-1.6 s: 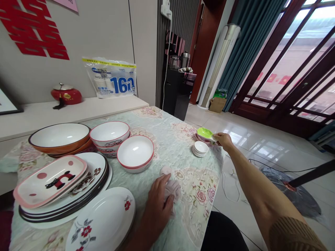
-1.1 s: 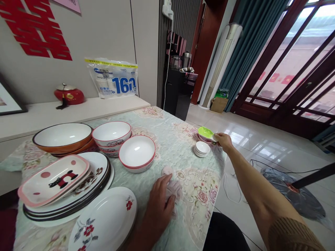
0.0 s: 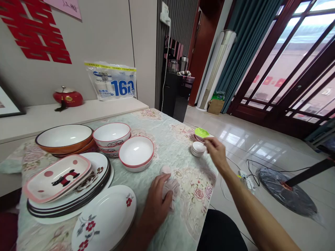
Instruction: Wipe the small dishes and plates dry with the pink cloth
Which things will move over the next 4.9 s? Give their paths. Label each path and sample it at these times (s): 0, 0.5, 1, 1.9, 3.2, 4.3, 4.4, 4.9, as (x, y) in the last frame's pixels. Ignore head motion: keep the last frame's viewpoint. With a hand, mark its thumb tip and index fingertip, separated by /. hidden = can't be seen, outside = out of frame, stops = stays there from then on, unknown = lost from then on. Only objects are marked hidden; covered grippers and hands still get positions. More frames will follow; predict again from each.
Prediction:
pink cloth: (170, 184) (165, 194) (166, 188) (165, 190) (164, 189) (164, 192) (165, 189) (181, 173)
small white plate with red flowers: (105, 219) (105, 219) (105, 219) (111, 217) hidden (108, 220) (119, 214) (162, 191)
left hand: (167, 191)/(170, 176) (156, 189)/(160, 177) (159, 211)/(168, 193) (88, 237)/(77, 224) unknown
right hand: (206, 142)/(204, 141) (163, 177)/(161, 176) (163, 177)/(161, 171) (163, 176)/(162, 175) (164, 175)/(161, 175) (164, 175)/(164, 177) (165, 173)/(166, 175) (177, 164)/(179, 162)

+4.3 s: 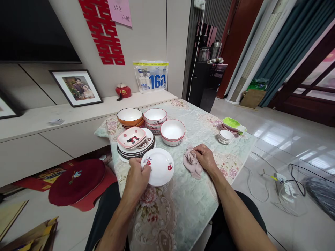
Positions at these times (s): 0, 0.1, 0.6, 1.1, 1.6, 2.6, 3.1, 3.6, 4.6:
pink cloth: (192, 162) (194, 160) (208, 150) (191, 158) (193, 170) (182, 159) (189, 171) (192, 158) (193, 171)
small white plate with red flowers: (158, 167) (164, 165) (191, 161) (189, 161) (187, 161) (188, 166) (189, 162) (189, 162) (186, 160)
left hand: (146, 165)/(143, 160) (152, 164)/(150, 158) (184, 161)/(183, 156) (188, 170)/(186, 153) (186, 170)/(185, 151) (186, 173)/(187, 153) (181, 153)/(188, 153) (183, 156)/(183, 148) (180, 154)/(180, 147)
right hand: (193, 150)/(192, 152) (194, 149)/(195, 151) (205, 142)/(206, 142) (191, 156)/(188, 152) (189, 167)/(184, 164) (181, 158)/(179, 154) (186, 169)/(182, 166) (192, 153)/(190, 150) (190, 167)/(186, 164)

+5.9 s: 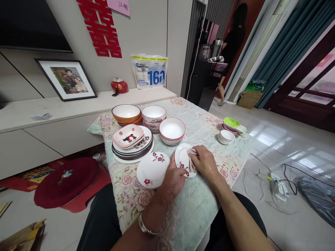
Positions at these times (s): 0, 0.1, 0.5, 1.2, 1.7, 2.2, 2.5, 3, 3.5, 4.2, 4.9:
pink cloth: (192, 159) (192, 160) (186, 164) (186, 165) (183, 162) (186, 160) (193, 156) (189, 173) (195, 153) stops
small white plate with red flowers: (186, 160) (185, 159) (186, 159) (182, 156) (185, 158) (187, 161) (185, 159) (184, 157) (188, 161) (185, 157) (190, 168)
left hand: (189, 172)/(183, 147) (188, 172)/(180, 146) (188, 176)/(184, 147) (186, 173)/(178, 145) (187, 175)/(182, 148) (181, 155)/(182, 147) (179, 154)/(178, 145) (176, 153)/(174, 145) (183, 156)/(183, 147) (178, 155)/(177, 145) (191, 163)/(189, 152)
right hand: (192, 153)/(192, 151) (192, 156)/(193, 156) (184, 161)/(183, 159) (185, 160)/(185, 160) (181, 162)/(179, 160) (185, 154)/(184, 150) (192, 152)/(193, 151) (187, 168)/(186, 168) (196, 147)/(195, 145) (196, 149)/(196, 149) (196, 151)/(192, 145)

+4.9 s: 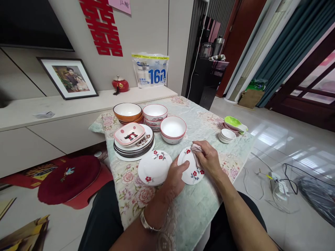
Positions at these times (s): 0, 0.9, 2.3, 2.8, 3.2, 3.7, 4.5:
pink cloth: (197, 153) (201, 156) (199, 148) (187, 147) (195, 151) (186, 164) (188, 170)
small white plate with red flowers: (191, 166) (185, 157) (191, 164) (189, 164) (185, 159) stops
left hand: (192, 161)/(190, 151) (185, 156)/(179, 147) (191, 167)/(189, 149) (190, 170)/(186, 147) (186, 166)/(180, 145) (180, 152)/(181, 145) (177, 151)/(187, 146)
right hand: (197, 149)/(193, 143) (197, 152)/(197, 153) (196, 148)/(194, 143) (188, 151)/(184, 143) (195, 148)/(194, 146) (184, 162)/(178, 159) (183, 165)/(177, 162)

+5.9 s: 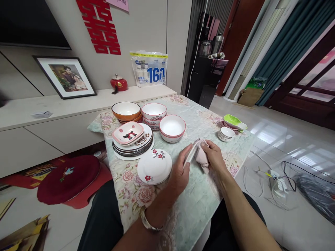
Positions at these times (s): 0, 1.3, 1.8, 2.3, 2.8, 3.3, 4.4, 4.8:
pink cloth: (203, 155) (203, 145) (189, 148) (193, 146) (205, 149) (214, 143) (187, 151) (188, 163)
small white plate with red flowers: (192, 153) (192, 158) (192, 160) (191, 159) (187, 156) (191, 160) (194, 164) (195, 164)
left hand: (192, 164)/(192, 147) (190, 158)/(187, 150) (191, 157)/(189, 148) (191, 157)/(188, 148) (185, 155)/(181, 147) (186, 157)/(185, 150) (191, 173)/(192, 152) (187, 170)/(190, 157)
right hand: (200, 142)/(199, 143) (202, 143)/(199, 141) (192, 150)/(186, 149) (196, 145)/(191, 144) (206, 145)/(203, 142) (213, 145)/(214, 148) (186, 152)/(184, 151) (189, 169)/(186, 171)

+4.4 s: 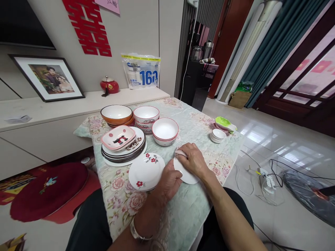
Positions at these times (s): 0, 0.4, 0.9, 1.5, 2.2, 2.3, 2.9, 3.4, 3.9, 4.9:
pink cloth: (181, 154) (181, 167) (185, 160) (192, 152) (183, 163) (180, 163) (188, 147) (197, 149) (177, 155) (198, 153)
small white plate with red flowers: (187, 167) (188, 167) (187, 166) (184, 162) (180, 160) (180, 159) (185, 163) (184, 160) (182, 165) (185, 162)
left hand: (184, 176)/(185, 155) (180, 173)/(183, 160) (181, 162)/(182, 153) (181, 162)/(178, 151) (182, 170)/(179, 148) (182, 172)/(179, 151) (187, 171)/(184, 150) (187, 168)/(184, 148) (186, 172)/(183, 150) (183, 164)/(180, 151)
right hand: (179, 155)/(177, 154) (182, 173)/(179, 175) (187, 164)/(184, 162) (191, 150)/(192, 155) (179, 163)/(185, 168) (177, 163)/(179, 166) (185, 147)/(183, 146) (194, 147)/(195, 152) (180, 158)/(174, 153) (197, 156)/(194, 154)

